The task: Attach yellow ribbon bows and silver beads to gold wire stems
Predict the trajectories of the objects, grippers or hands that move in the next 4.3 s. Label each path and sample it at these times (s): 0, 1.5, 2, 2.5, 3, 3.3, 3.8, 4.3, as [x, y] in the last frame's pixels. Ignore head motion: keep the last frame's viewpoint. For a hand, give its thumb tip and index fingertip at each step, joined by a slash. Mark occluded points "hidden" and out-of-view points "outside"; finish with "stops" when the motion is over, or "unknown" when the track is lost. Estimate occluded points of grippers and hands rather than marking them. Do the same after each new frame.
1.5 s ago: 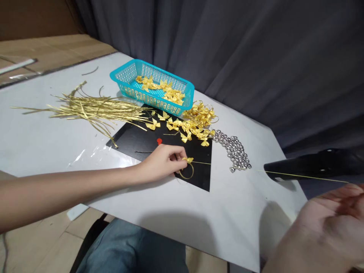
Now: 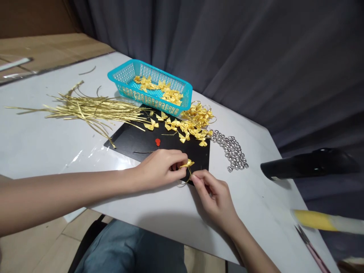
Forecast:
yellow ribbon bow with gold loop: [187, 164] [191, 166] [193, 174] [193, 171] [186, 164] [186, 161] [181, 158] [182, 158]
thin gold thread: [190, 174] [196, 179] [196, 183] [197, 183] [196, 183] stops
pink-handled thread snips: [312, 249] [312, 249] [312, 249] [300, 245] [214, 175] [205, 156] [204, 163] [202, 162]
left hand: [183, 168]/[181, 172] [185, 169]/[184, 173] [185, 171]/[185, 172] [182, 166]/[187, 175] [186, 164]/[188, 165] [185, 158]/[186, 159] [188, 163]/[184, 158] [185, 163]/[188, 158]
right hand: [194, 178]/[192, 186] [215, 175]/[216, 164] unknown

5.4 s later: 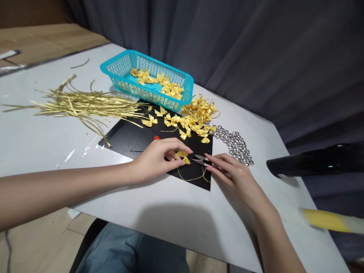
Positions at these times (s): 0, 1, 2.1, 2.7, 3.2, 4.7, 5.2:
yellow ribbon bow with gold loop: [183, 156] [186, 161] [187, 166] [188, 170] [188, 170] [187, 167] [186, 166]
pink-handled thread snips: [208, 163] [203, 177] [203, 179] [205, 182] [205, 182] [203, 180] [203, 180]
left hand: [186, 161]/[192, 155] [187, 167]/[198, 160] [188, 173]/[199, 165] [188, 178]/[200, 170] [189, 178]/[200, 170] [189, 177]/[200, 167] [188, 177]/[199, 166]
right hand: [209, 167]/[202, 156] [208, 179]/[201, 177] [207, 182]/[202, 178] [208, 186]/[203, 182] [210, 186]/[205, 183] [207, 183]/[202, 180] [206, 183]/[201, 180]

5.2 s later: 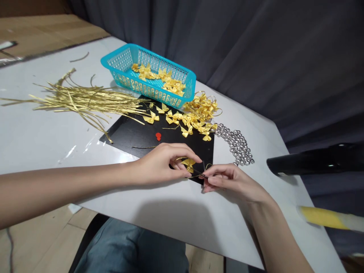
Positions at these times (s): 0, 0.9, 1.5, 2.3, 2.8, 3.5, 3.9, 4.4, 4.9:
yellow ribbon bow with gold loop: [189, 164] [189, 164] [189, 164] [187, 159] [190, 160] [196, 152] [186, 169] [183, 169] [182, 169]
thin gold thread: [202, 173] [202, 173] [202, 173] [205, 174] [193, 178] [196, 162] [194, 167] [196, 169] [210, 171]
pink-handled thread snips: [207, 177] [207, 178] [207, 178] [219, 153] [221, 155] stops
left hand: [190, 174]/[202, 164] [190, 174]/[202, 165] [190, 174]/[202, 165] [189, 169]/[199, 159] [191, 166]/[202, 157] [193, 150]/[196, 145] [189, 159]/[197, 155] [190, 174]/[193, 175] [193, 174]/[195, 178]
right hand: [208, 181]/[203, 177] [208, 181]/[203, 177] [210, 180]/[204, 178] [217, 154]/[215, 149] [196, 166]/[199, 167] [195, 166]/[187, 173] [199, 167]/[192, 178] [202, 168]/[193, 177] [222, 160]/[213, 169]

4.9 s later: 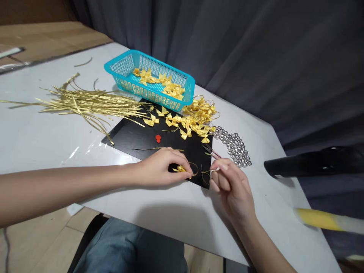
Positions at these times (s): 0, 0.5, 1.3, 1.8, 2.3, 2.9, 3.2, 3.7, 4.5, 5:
yellow ribbon bow with gold loop: [181, 170] [183, 161] [183, 161] [183, 167] [184, 169] [184, 170] stops
pink-handled thread snips: [214, 154] [214, 154] [214, 154] [215, 157] [213, 165] [214, 161] [213, 162] [205, 158] [212, 157] [206, 178]
left hand: [191, 175]/[193, 178] [189, 155]/[192, 155] [187, 153]/[191, 150] [186, 174]/[196, 156] [188, 175]/[187, 154] stops
right hand: [218, 161]/[210, 169] [219, 159]/[212, 168] [208, 161]/[201, 168] [215, 160]/[217, 160] [218, 161]/[221, 170] [220, 158]/[215, 160] [216, 161]/[216, 159] [207, 159]/[205, 153] [212, 159]/[208, 157] [204, 179]/[201, 180]

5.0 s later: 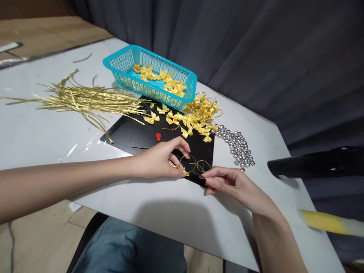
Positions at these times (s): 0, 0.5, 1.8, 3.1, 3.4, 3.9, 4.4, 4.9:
yellow ribbon bow with gold loop: [183, 171] [182, 172] [182, 172] [183, 160] [170, 137] [174, 137] [172, 134] [172, 134]
thin gold thread: [204, 167] [204, 167] [204, 167] [204, 167] [204, 167] [200, 167] [200, 167] [196, 167]
pink-handled thread snips: [208, 179] [203, 179] [211, 173] [218, 156] [220, 157] stops
left hand: [186, 175]/[187, 155] [186, 176]/[188, 156] [186, 176]/[187, 156] [187, 163]/[189, 149] [173, 138]/[183, 139] [172, 141]/[180, 143] [182, 156]/[191, 156] [181, 151]/[190, 149]
right hand: [205, 180]/[202, 180] [200, 178]/[197, 180] [212, 172]/[209, 175] [215, 160]/[211, 160] [217, 159]/[214, 158] [201, 168]/[202, 169] [202, 164]/[201, 165] [198, 163]/[196, 167]

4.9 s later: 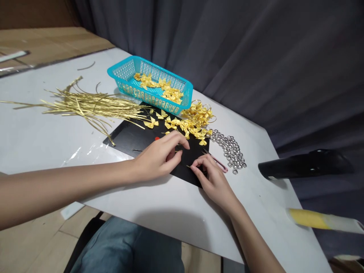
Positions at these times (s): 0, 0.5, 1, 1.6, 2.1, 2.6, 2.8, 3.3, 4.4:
thin gold thread: [192, 167] [193, 168] [196, 167] [196, 176] [196, 176] [193, 169] [191, 173] [193, 170] [196, 171]
left hand: [179, 153]/[187, 151] [189, 173]/[190, 168] [191, 160]/[189, 166] [200, 175]/[191, 179] [200, 172]/[189, 177] [196, 167]/[191, 174] [194, 168]/[193, 174] [194, 170]/[191, 170] [194, 172]/[188, 174]
right hand: [194, 165]/[192, 169] [196, 166]/[195, 171] [203, 166]/[198, 162] [200, 174]/[199, 174] [208, 171]/[203, 178] [195, 169]/[190, 163] [193, 171]/[189, 167] [196, 168]/[197, 171] [202, 164]/[203, 170]

